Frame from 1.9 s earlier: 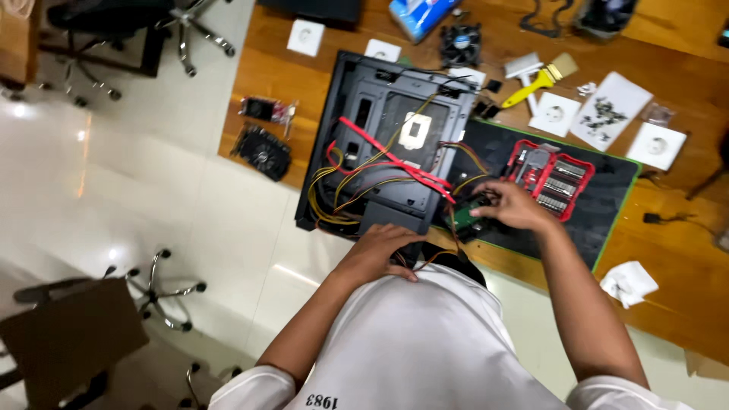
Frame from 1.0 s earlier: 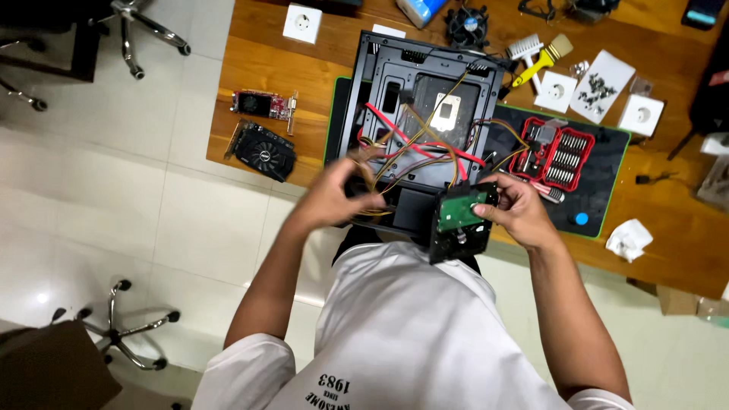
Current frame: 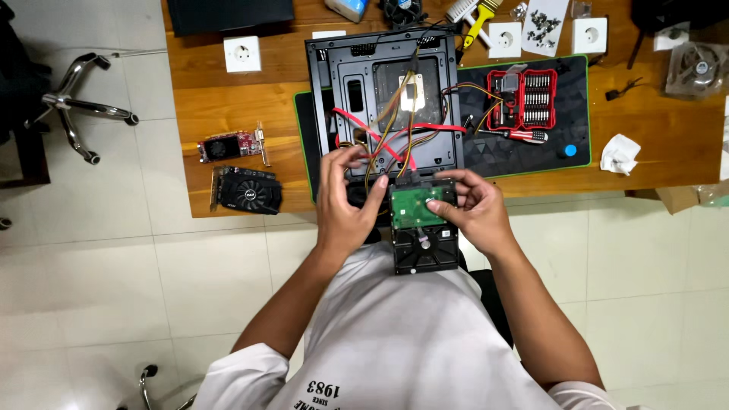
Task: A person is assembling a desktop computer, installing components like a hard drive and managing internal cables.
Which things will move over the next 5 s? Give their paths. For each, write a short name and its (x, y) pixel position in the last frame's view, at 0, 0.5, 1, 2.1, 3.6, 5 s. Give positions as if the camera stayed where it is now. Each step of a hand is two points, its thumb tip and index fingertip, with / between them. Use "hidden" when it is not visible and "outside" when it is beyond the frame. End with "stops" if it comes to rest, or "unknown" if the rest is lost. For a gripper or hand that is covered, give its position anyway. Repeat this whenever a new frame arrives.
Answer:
hard drive with green circuit board: (424, 227) (414, 236) (420, 209) (427, 180) (396, 214) (362, 215)
bundle of yellow and black power cables: (382, 157) (385, 153) (377, 160) (378, 167) (374, 163) (356, 176)
left hand: (384, 179)/(359, 148) (399, 180)/(381, 143) (377, 177)/(343, 133) (345, 220)/(385, 181) (356, 206)/(386, 175) (348, 224)/(350, 207)
right hand: (429, 206)/(436, 175) (422, 216)/(425, 188) (428, 194)/(437, 162) (445, 171)/(463, 149) (399, 221)/(414, 206) (377, 223)/(375, 213)

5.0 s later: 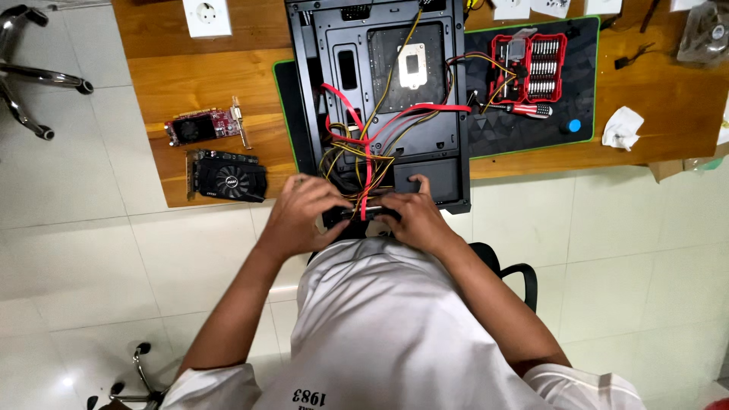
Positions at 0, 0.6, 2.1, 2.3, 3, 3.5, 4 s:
left hand: (348, 225)/(349, 207) (351, 217)/(347, 221) (349, 213)/(346, 216) (347, 215)/(345, 216) (347, 207)/(342, 211) (342, 205)/(337, 216) (342, 213)/(338, 200)
right hand: (378, 219)/(376, 210) (384, 213)/(382, 211) (380, 207)/(383, 209) (378, 210)/(382, 210) (378, 202)/(383, 205) (375, 204)/(377, 204) (369, 206)/(371, 202)

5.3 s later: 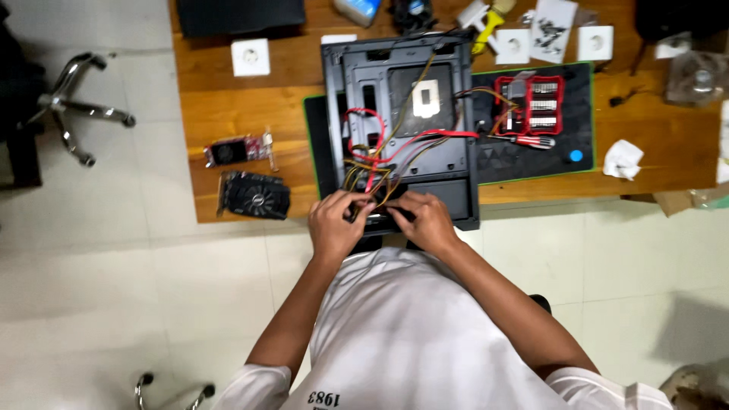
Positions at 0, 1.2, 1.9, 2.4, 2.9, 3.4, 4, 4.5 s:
open black computer case: (401, 134) (418, 132) (410, 133) stops
small flat black SSD: hidden (482, 54) (482, 54) (530, 6) (494, 91) (482, 110) (500, 113) (510, 106)
thin black cable with plug: hidden (527, 19) (527, 19) (527, 19) (527, 19) (483, 48) (506, 66) (548, 102)
left hand: (372, 210)/(370, 198) (498, 151)/(509, 128) (532, 143)/(537, 126) (532, 128)/(538, 107) (511, 105)/(508, 79) (500, 108)/(502, 89) (512, 116)/(517, 90) (523, 108)/(523, 88)
right hand: (391, 212)/(386, 207) (506, 134)/(506, 119) (472, 45)/(469, 22) (525, 8)/outside (506, 87)/(501, 69) (484, 67)/(481, 39) (486, 69)/(485, 62) (526, 120)/(524, 101)

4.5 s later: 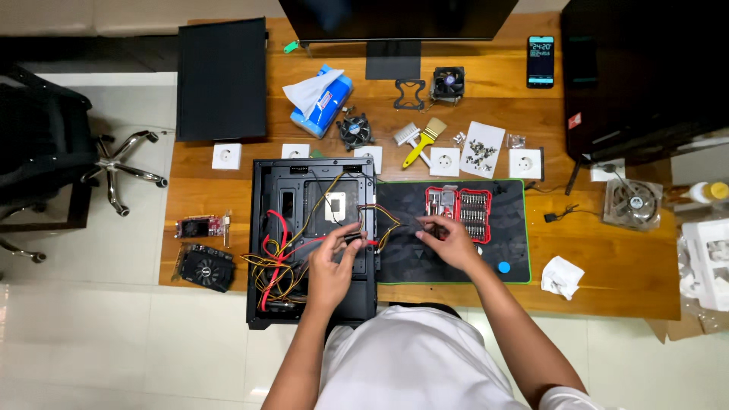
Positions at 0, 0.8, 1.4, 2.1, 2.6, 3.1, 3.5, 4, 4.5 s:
small flat black SSD: (352, 237) (357, 232) (351, 228) (353, 229) (356, 227) (333, 232) (313, 224) (318, 225) (323, 222)
yellow and black power lead with black connector: (396, 223) (384, 227) (367, 221) (371, 220) (373, 217) (375, 214) (387, 219) (387, 219) (379, 213)
left hand: (357, 241)/(359, 224) (362, 235)/(358, 216) (338, 228)/(341, 220) (348, 232)/(349, 223) (350, 229)/(353, 219) (322, 230)/(324, 221) (299, 226)/(299, 215) (305, 228)/(304, 216) (326, 229)/(315, 212)
right hand: (419, 237)/(419, 221) (379, 247)/(380, 227) (369, 228)/(366, 218) (369, 229)/(369, 223) (363, 230)/(366, 225) (362, 226)/(361, 215) (404, 206)/(401, 195) (389, 211)/(385, 210) (372, 219)/(376, 209)

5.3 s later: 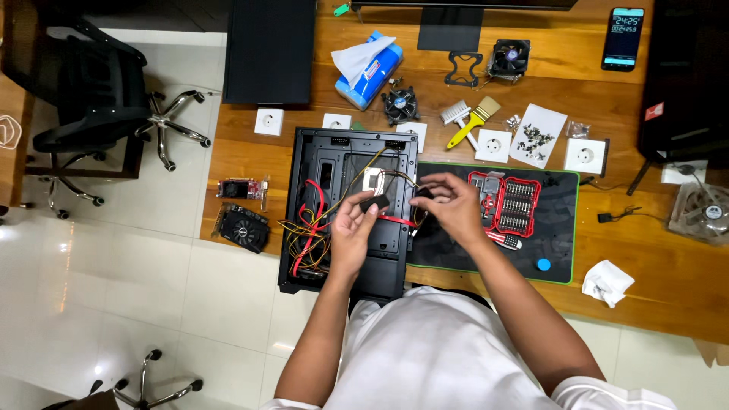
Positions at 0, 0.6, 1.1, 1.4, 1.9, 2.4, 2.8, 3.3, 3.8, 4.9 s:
small flat black SSD: (374, 203) (392, 200) (396, 202) (400, 202) (393, 203) (367, 203) (306, 206) (291, 232) (278, 234) (335, 263)
red SATA cable: (387, 219) (387, 219) (387, 219) (387, 219) (387, 219) (387, 219) (387, 219) (368, 224) (352, 222) (340, 225)
left hand: (376, 207)/(372, 192) (390, 205)/(388, 188) (398, 207)/(399, 189) (386, 203)/(400, 184) (387, 207)/(399, 202) (379, 204)/(376, 196) (311, 199)/(300, 186) (291, 225)/(285, 202) (291, 246)/(288, 218) (352, 270)/(346, 248)
right hand: (412, 202)/(422, 178) (415, 206)/(414, 187) (415, 207)/(416, 190) (416, 207)/(417, 190) (408, 210)/(410, 198) (418, 201)/(420, 184) (430, 212)/(430, 200) (420, 222)/(419, 210) (398, 247)/(391, 237) (364, 228)/(357, 225)

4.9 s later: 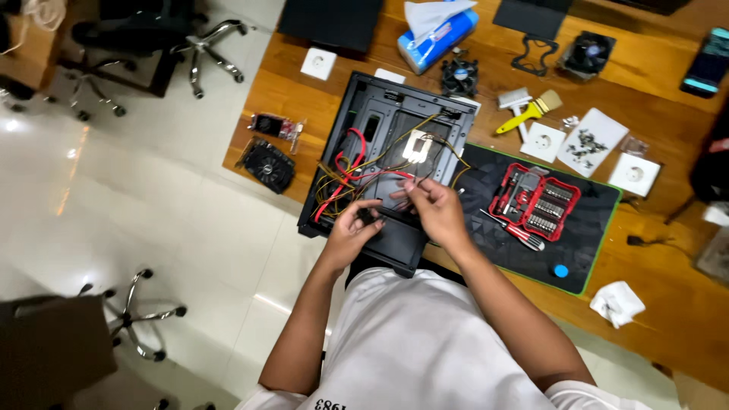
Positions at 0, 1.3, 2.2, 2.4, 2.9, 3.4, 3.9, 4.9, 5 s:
small flat black SSD: (366, 215) (499, 185) (482, 182) (481, 186) (495, 199) (490, 209) (488, 202) stops
yellow and black power lead with black connector: (462, 170) (458, 177) (452, 194) (452, 196) (463, 196) stops
left hand: (381, 226)/(379, 203) (470, 194)/(462, 176) (453, 197)/(459, 178) (453, 196)/(458, 181) (463, 199)/(468, 184) (463, 203)/(469, 189) (463, 200)/(467, 187) (468, 199)/(475, 191) (465, 199)/(473, 191)
right hand: (407, 185)/(399, 182) (509, 189)/(507, 186) (485, 192)/(478, 181) (479, 198)/(479, 191) (485, 202)/(490, 202) (472, 219)/(479, 201) (474, 204)/(470, 208) (468, 207)/(468, 213) (466, 207)/(467, 212)

